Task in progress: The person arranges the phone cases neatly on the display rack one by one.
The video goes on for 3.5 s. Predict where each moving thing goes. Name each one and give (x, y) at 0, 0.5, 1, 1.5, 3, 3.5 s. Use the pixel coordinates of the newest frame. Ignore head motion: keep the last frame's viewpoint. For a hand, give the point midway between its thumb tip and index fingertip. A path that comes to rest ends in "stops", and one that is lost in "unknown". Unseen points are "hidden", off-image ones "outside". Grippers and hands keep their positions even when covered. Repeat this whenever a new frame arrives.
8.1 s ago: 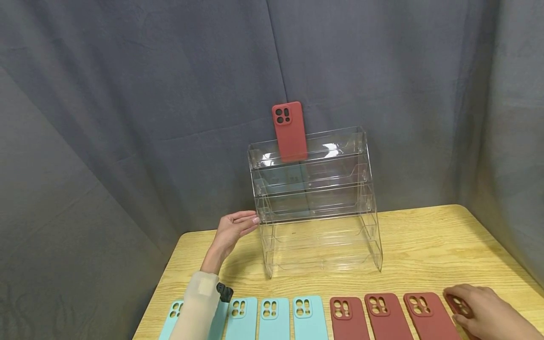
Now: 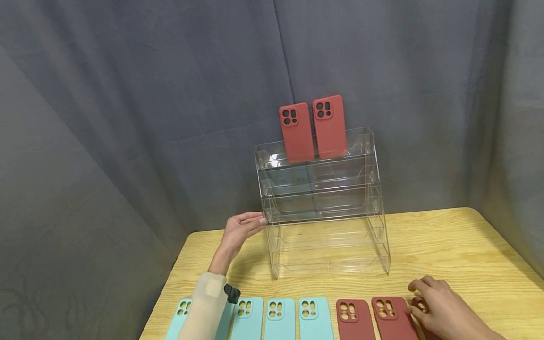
red phone case: (430, 326) (432, 322) (432, 322) (432, 322) (419, 305) hidden
right hand: (400, 293) (406, 303) (406, 306) (405, 307) (383, 267) unknown

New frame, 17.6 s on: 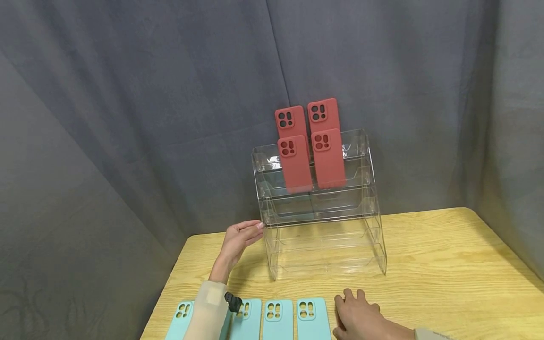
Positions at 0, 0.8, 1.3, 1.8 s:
red phone case: hidden hidden (345, 286) (326, 229)
right hand: (334, 315) (332, 302) (319, 255) (308, 206)

